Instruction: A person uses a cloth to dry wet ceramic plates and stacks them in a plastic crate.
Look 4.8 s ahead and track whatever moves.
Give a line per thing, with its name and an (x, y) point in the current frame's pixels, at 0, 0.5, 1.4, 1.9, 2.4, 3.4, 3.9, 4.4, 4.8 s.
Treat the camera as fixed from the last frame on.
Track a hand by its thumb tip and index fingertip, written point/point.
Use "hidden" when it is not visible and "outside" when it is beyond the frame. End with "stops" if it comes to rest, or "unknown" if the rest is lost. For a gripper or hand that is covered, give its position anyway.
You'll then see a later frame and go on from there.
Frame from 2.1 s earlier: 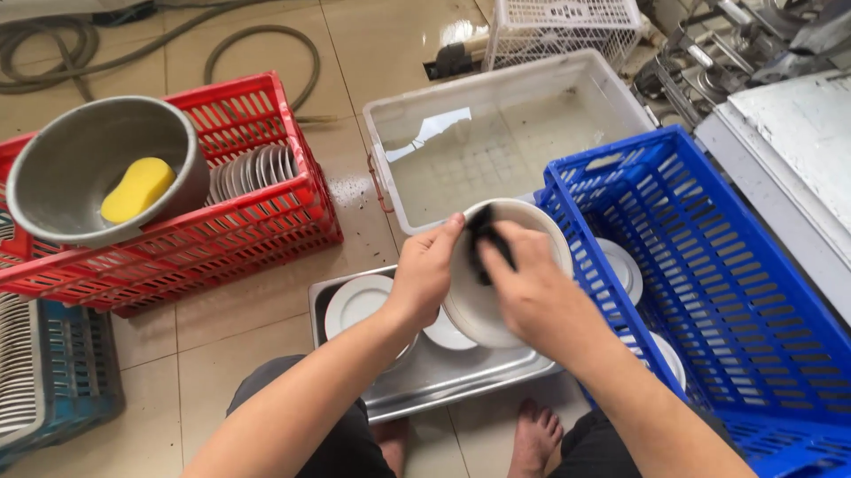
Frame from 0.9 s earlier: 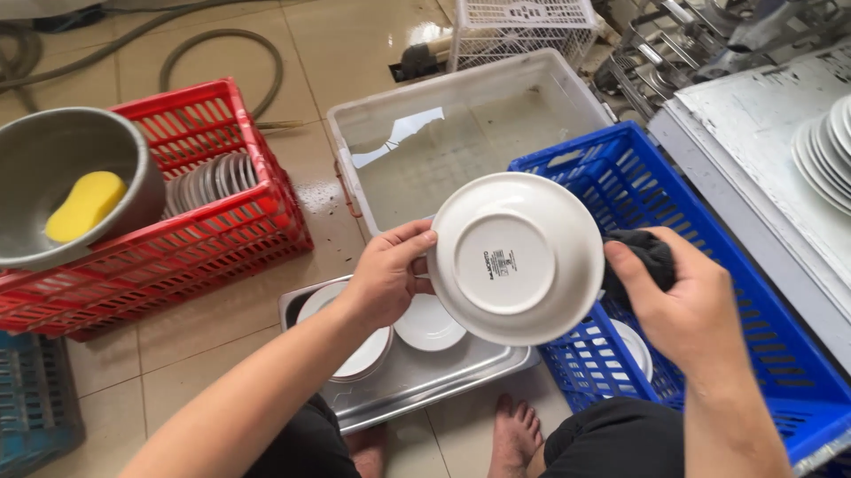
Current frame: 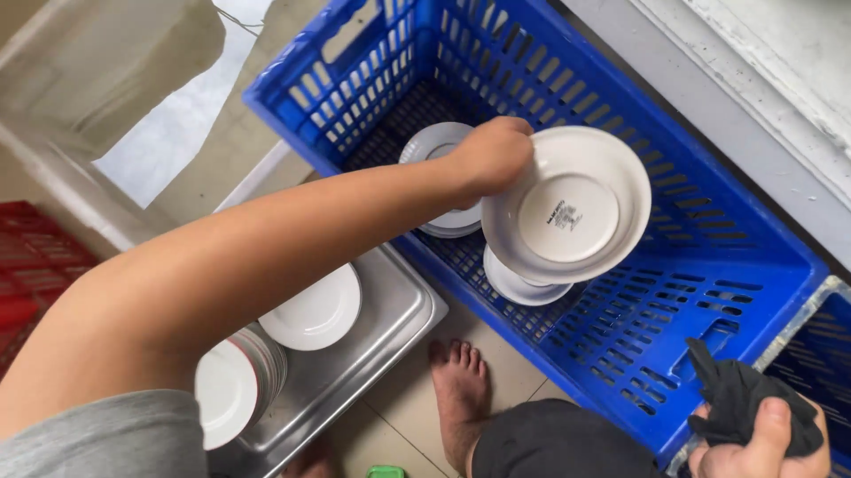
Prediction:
white plate with printed mark: (566, 207) (538, 235) (549, 248) (547, 255) stops
black cloth: (745, 402) (729, 396) (729, 401) (725, 399) (711, 384) (211, 365) (252, 341) (262, 344) (266, 353)
red-rimmed white plate: (215, 392) (215, 392) (215, 392) (215, 392) (215, 392) (215, 392) (215, 392) (209, 389) (182, 403)
left hand: (510, 149)/(535, 154) (553, 199)/(543, 201) (532, 201)/(531, 216) (541, 196)/(538, 209) (557, 210)/(558, 217) (246, 305)/(261, 297) (213, 352)/(229, 338) (202, 334)/(216, 324) (171, 373)/(185, 346)
right hand: (750, 381)/(765, 399) (742, 380)/(709, 417) (729, 387)/(704, 422) (729, 389)/(698, 414) (726, 381)/(732, 378) (205, 400)/(207, 342) (250, 378)/(251, 325) (256, 378)/(261, 322) (257, 387)/(268, 335)

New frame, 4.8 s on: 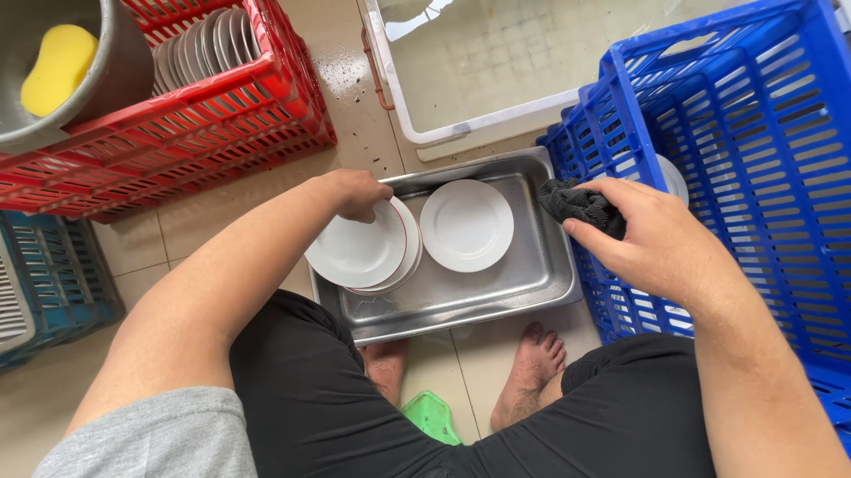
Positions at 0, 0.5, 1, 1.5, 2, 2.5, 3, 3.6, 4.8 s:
black cloth: (580, 208) (583, 187) (549, 122) (514, 96) (493, 97) (461, 133) (451, 220) (488, 189) (440, 169)
red-rimmed white plate: (355, 240) (440, 229) (490, 191) (514, 163) (517, 187) (513, 184) (500, 170) (477, 146) (479, 143)
left hand: (367, 212)/(379, 201) (431, 204)/(438, 172) (461, 153)/(473, 134) (432, 111)/(462, 111) (426, 118)/(457, 135) (422, 120)/(455, 136) (396, 119)/(437, 141) (361, 91)/(407, 114) (380, 90)/(419, 115)
right hand: (570, 225)/(573, 201) (568, 201)/(575, 170) (530, 165)/(563, 110) (551, 169)/(517, 107) (523, 181)/(501, 111) (494, 201)/(476, 140) (492, 257)/(452, 208) (520, 249)/(466, 214) (442, 260)/(412, 187)

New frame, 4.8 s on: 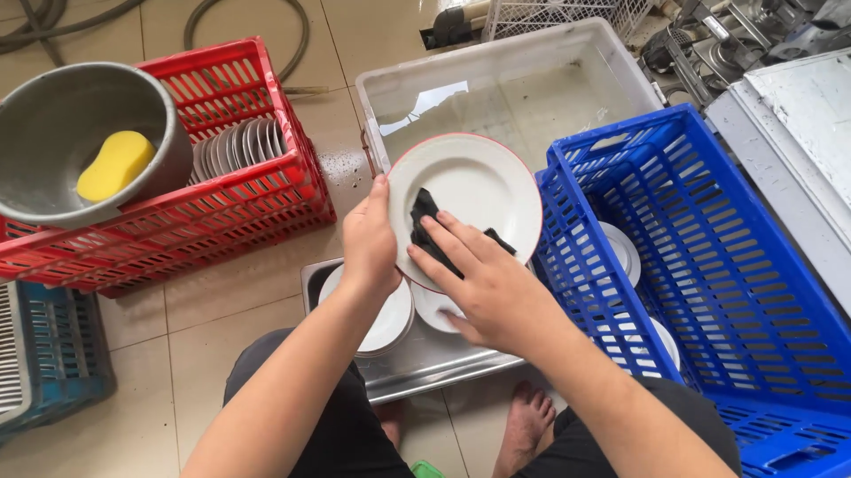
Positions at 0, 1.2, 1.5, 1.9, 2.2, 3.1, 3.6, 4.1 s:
black cloth: (436, 231) (480, 168) (452, 188) (428, 215) (498, 182) (437, 197) (528, 191) (406, 227)
red-rimmed white plate: (464, 212) (501, 238) (496, 234) (490, 228) (450, 190) (495, 241) (485, 239) (448, 204)
left hand: (390, 178)/(419, 195) (444, 216)/(466, 229) (440, 212)/(464, 227) (419, 193)/(443, 216) (367, 180)/(402, 175) (419, 213)/(442, 232) (421, 218)/(447, 229) (364, 194)/(396, 191)
right hand: (440, 301)/(416, 244) (476, 222)/(465, 190) (468, 228)/(458, 197) (443, 262)/(432, 224) (492, 235)/(478, 206) (457, 240)/(443, 210) (521, 207)/(511, 178) (429, 266)/(412, 235)

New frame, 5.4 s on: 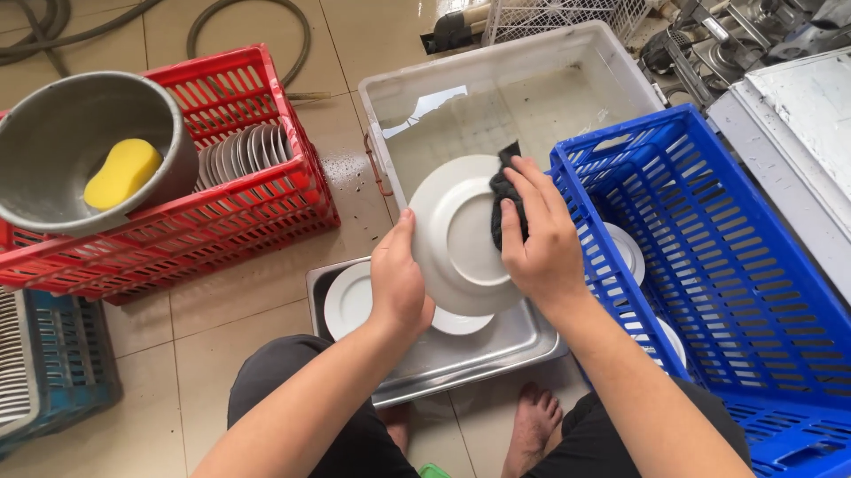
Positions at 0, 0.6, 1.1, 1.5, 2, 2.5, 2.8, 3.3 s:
black cloth: (507, 197) (411, 245) (489, 195) (507, 183) (441, 219) (487, 198) (499, 205) (518, 203)
red-rimmed white plate: (476, 235) (453, 218) (484, 246) (475, 241) (467, 230) (466, 239) (469, 245) (480, 260)
left hand: (408, 204)/(438, 215) (371, 207)/(403, 205) (422, 229)/(447, 233) (414, 213)/(443, 221) (384, 196)/(410, 204) (399, 208)/(427, 219) (412, 221)/(435, 236) (429, 225)/(448, 237)
right hand: (487, 216)/(485, 183) (442, 270)/(426, 240) (483, 237)/(470, 203) (498, 226)/(484, 194) (448, 252)/(429, 224) (496, 221)/(486, 185) (498, 226)/(486, 189) (530, 194)/(518, 175)

